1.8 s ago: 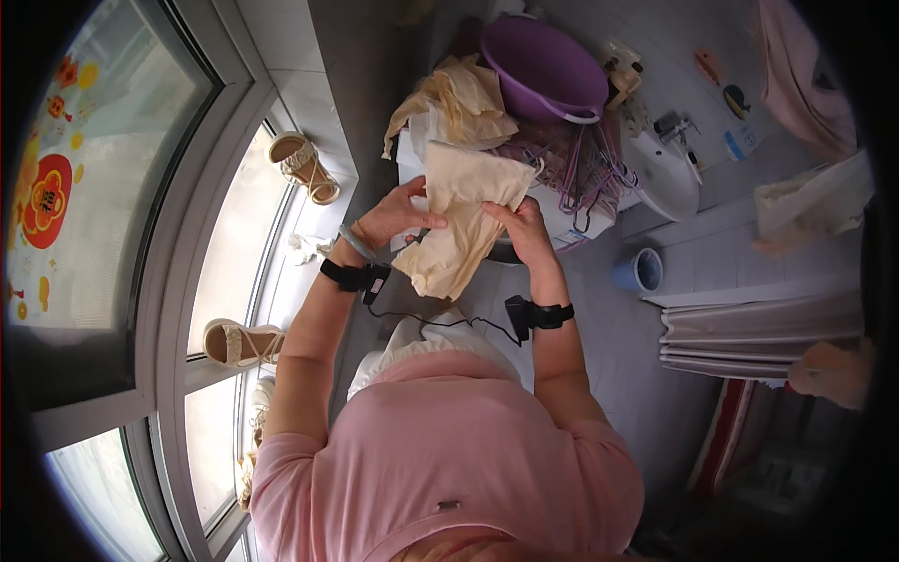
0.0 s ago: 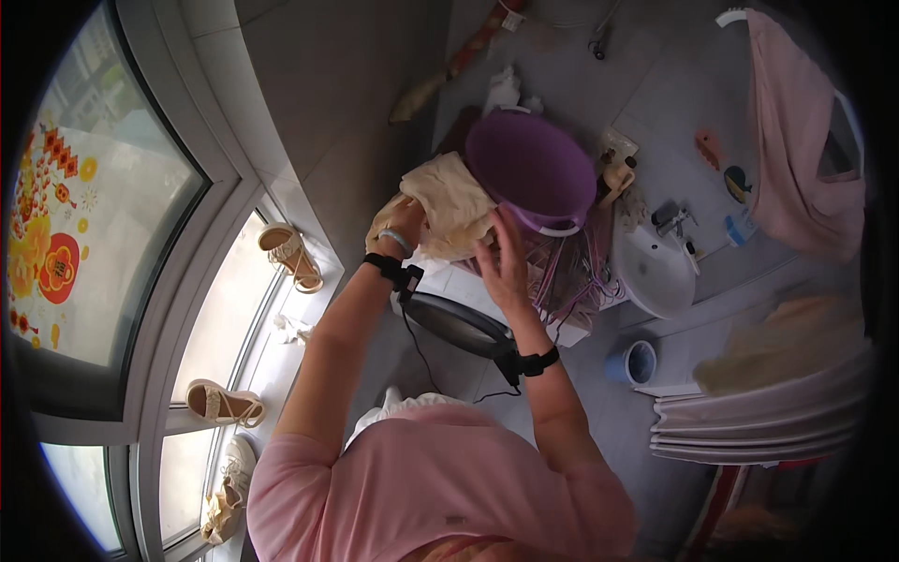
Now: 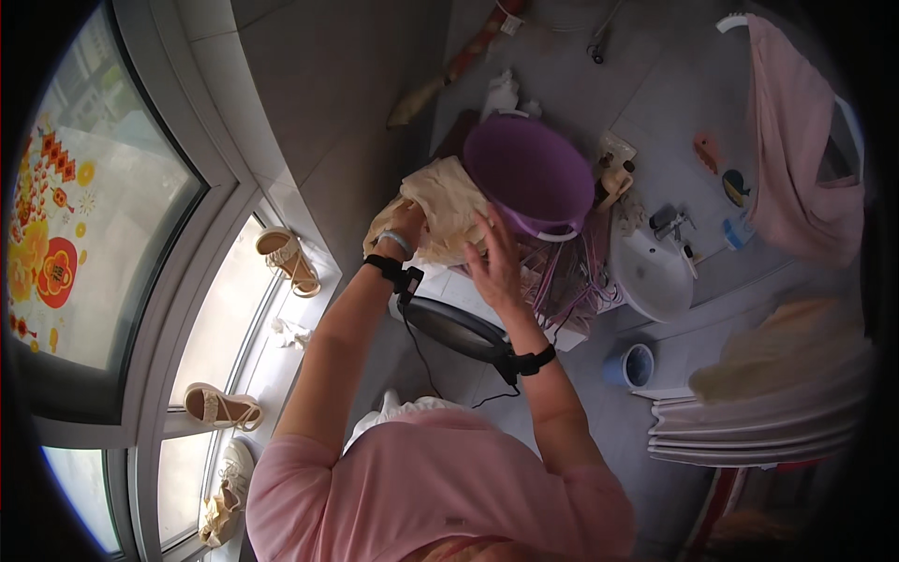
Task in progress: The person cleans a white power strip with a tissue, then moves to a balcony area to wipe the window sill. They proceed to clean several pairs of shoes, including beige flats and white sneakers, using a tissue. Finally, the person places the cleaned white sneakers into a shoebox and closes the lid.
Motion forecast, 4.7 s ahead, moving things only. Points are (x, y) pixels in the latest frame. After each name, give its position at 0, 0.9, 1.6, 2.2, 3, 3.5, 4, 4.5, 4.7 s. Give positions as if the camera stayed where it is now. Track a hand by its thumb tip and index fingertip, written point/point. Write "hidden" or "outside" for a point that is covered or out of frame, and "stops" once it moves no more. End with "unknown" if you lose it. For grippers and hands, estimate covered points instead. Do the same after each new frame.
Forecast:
crumpled white tissue: hidden (376, 283) (365, 321) (277, 480) outside outside (225, 545) (233, 551) (236, 553)
left hand: (428, 219)/(429, 204) (384, 244)/(384, 240) (358, 284)/(362, 283) (245, 472)/(251, 470) outside outside (208, 531)/(205, 524) (216, 513)/(214, 507) (211, 515)/(213, 513)
right hand: (467, 244)/(482, 210) (416, 222)/(422, 199) (444, 228)/(450, 213) (399, 337)/(401, 334) (266, 536)/(263, 532) (227, 518)/(217, 513) (237, 527)/(227, 524) (249, 532)/(238, 523) (243, 534)/(232, 524)

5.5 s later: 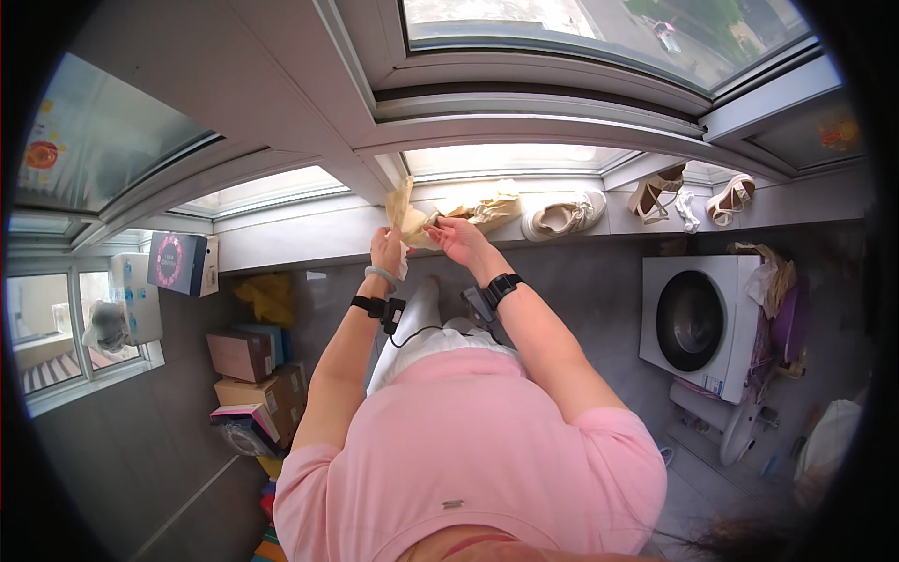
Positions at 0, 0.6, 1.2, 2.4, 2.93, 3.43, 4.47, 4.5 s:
long beige paper sheet: (421, 219) (434, 236) (477, 217) (657, 292) (638, 324) (614, 308) (678, 356) (681, 356)
crumpled white tissue: (402, 261) (397, 281) (429, 250) hidden (459, 225) (567, 309) (677, 318) (679, 321)
white sneaker: (485, 212) (485, 212) (485, 212) (465, 226) (483, 214) stops
left hand: (397, 224)/(399, 230) (411, 246)/(414, 252) (449, 208)/(455, 213) (454, 218)/(451, 221) (479, 221)/(477, 221) (600, 326)/(608, 314) (701, 328)/(699, 315) (702, 334)/(701, 319)
right hand: (439, 215)/(438, 216) (431, 199)/(431, 203) (492, 243)/(497, 253) (677, 304)/(665, 281) (666, 327)/(657, 312) (629, 321)/(616, 312) (680, 376)/(692, 360) (682, 375)/(694, 359)

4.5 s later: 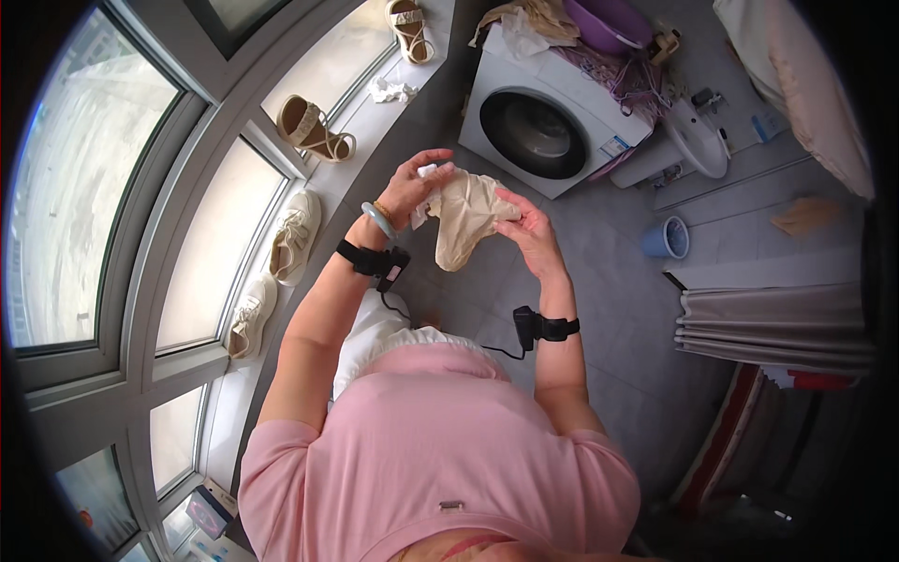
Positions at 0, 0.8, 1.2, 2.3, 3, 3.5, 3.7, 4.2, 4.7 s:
long beige paper sheet: (465, 212) (514, 105) (506, 90) (525, 50) (542, 26) (543, 14) (538, 18) (525, 21) (527, 32)
crumpled white tissue: (423, 192) (485, 77) (472, 57) (497, 25) (501, 15) hidden hidden hidden (479, 42)
left hand: (454, 171)/(452, 156) (511, 83)/(518, 69) (494, 59)/(489, 55) (520, 31)/(510, 18) (527, 5)/(523, 10) outside (538, 8)/outside (536, 34)/(537, 24) (484, 24)/(484, 32)
right hand: (499, 217)/(500, 187) (538, 101)/(547, 89) (529, 73)/(535, 76) (546, 41)/(550, 37) (551, 35)/(578, 14) (559, 15)/(569, 10) (550, 20)/(558, 15) (536, 16)/(539, 5) (538, 22)/(542, 14)

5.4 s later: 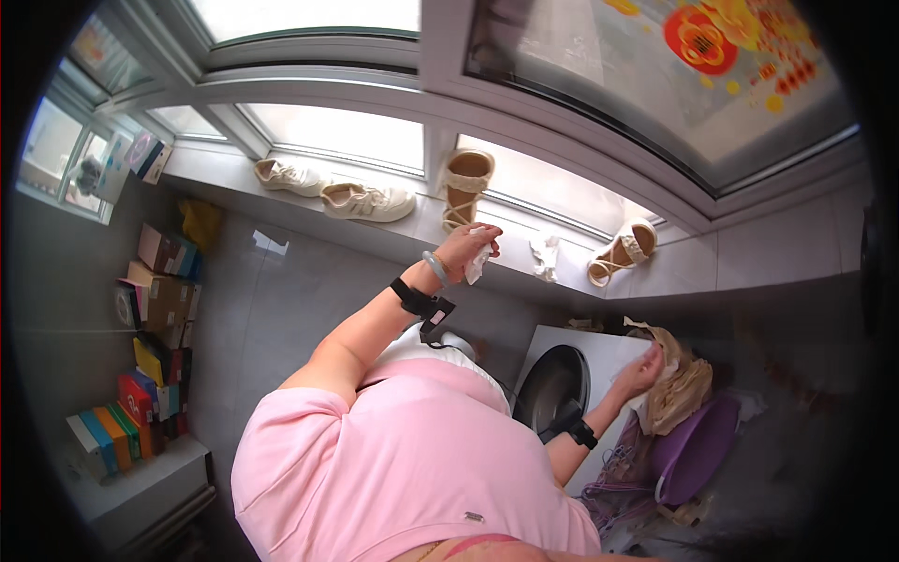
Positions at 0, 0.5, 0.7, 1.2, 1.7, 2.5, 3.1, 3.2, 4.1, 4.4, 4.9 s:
crumpled white tissue: (478, 263) (305, 247) (289, 252) (283, 215) (272, 195) (234, 210) (237, 243) (228, 249) (185, 239) (171, 240) (162, 238)
white sneaker: (368, 202) (368, 202) (368, 202) (371, 206) (378, 206) (339, 197) (258, 200) (244, 205) (198, 208) (181, 210) (170, 209)
white sneaker: (289, 177) (289, 177) (289, 177) (289, 177) (289, 177) (289, 177) (289, 177) (289, 177) (289, 177) (289, 177) (308, 179)
left hand: (498, 228)/(501, 234) (305, 212)/(314, 215) (290, 219)/(300, 219) (292, 186)/(298, 189) (283, 168)/(288, 172) (244, 183)/(254, 186) (250, 221)/(265, 206) (240, 227)/(254, 211) (188, 210)/(196, 211) (172, 214)/(182, 213) (157, 210)/(169, 209)
right hand: (651, 349)/(654, 343) (393, 240)/(394, 241) (367, 217)/(375, 218) (360, 204)/(373, 201) (370, 206)/(385, 204) (350, 194)/(352, 190) (289, 207)/(272, 194) (278, 207)/(265, 195) (270, 193)/(273, 190) (284, 193)/(289, 202) (297, 181)/(293, 187)

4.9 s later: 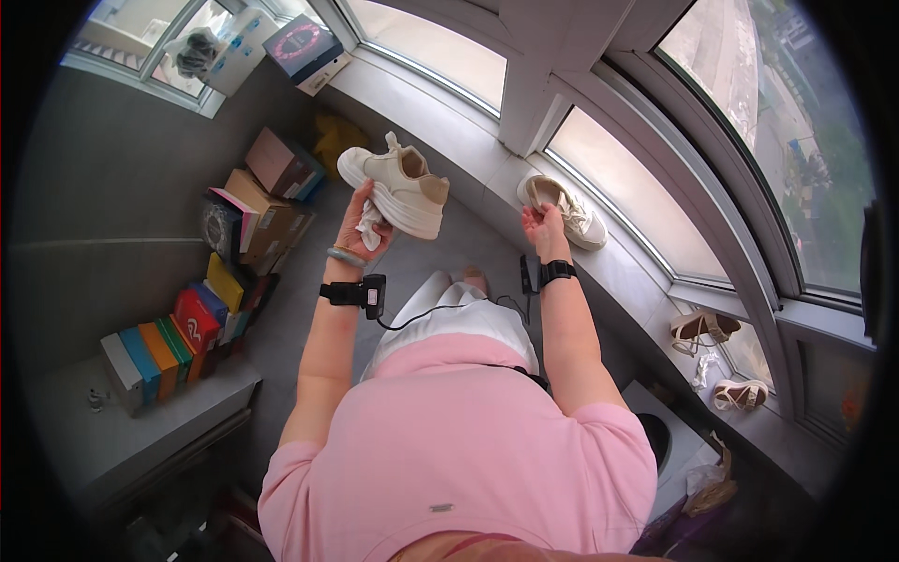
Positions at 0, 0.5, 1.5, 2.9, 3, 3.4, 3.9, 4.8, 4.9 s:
crumpled white tissue: (369, 226) (352, 257) (273, 237) (249, 256) (250, 256) (239, 258) (251, 251) (268, 205) (268, 203)
white sneaker: (395, 187) (362, 211) (276, 197) (244, 231) (245, 232) (240, 232) (256, 226) (274, 184) (273, 183)
white sneaker: (565, 212) (502, 202) (322, 160) (260, 164) (260, 165) (270, 168) (278, 166) (262, 143) (263, 142)
left hand: (370, 180)/(389, 182) (351, 221)/(353, 214) (266, 211)/(273, 206) (238, 247)/(245, 239) (239, 247)/(246, 239) (235, 244)/(243, 230) (241, 240)/(263, 225) (259, 194)/(279, 185) (257, 193)/(279, 183)
right hand: (543, 202)/(535, 205) (508, 233)/(500, 223) (359, 155)/(355, 159) (284, 156)/(293, 158) (284, 157)/(294, 158) (294, 164)/(303, 166) (305, 165)/(313, 167) (295, 161)/(297, 159) (294, 164)/(296, 161)

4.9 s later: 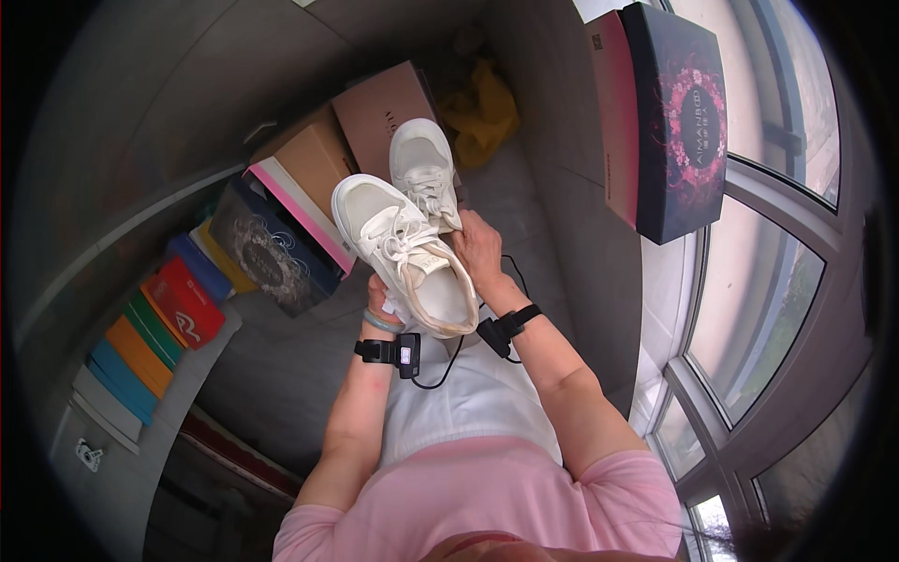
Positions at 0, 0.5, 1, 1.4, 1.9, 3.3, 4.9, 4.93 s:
crumpled white tissue: (393, 305) (394, 310) hidden hidden hidden (361, 310) (408, 258) (408, 256)
white sneaker: (405, 254) (397, 258) (372, 292) (379, 307) (386, 315) (381, 250) (419, 209) (419, 207)
white sneaker: (424, 176) (406, 183) (382, 209) (385, 222) (391, 231) (422, 167) (408, 143) (401, 140)
dusty pink shoebox lid: (382, 117) (382, 117) (399, 131) (390, 132) (432, 135) (669, 206) (682, 124) (682, 124)
left hand: (373, 275)/(408, 244) (364, 276)/(404, 247) (348, 303)/(386, 276) (354, 313)/(387, 290) (359, 316)/(389, 294) (339, 278)/(393, 234) (398, 222)/(424, 203) (399, 218)/(423, 199)
right hand: (452, 228)/(458, 226) (441, 244)/(443, 224) (451, 186)/(473, 172) (443, 180)/(451, 165) (497, 205)/(505, 178) (691, 295)/(686, 264) (439, 196)/(430, 187) (437, 192)/(427, 185)

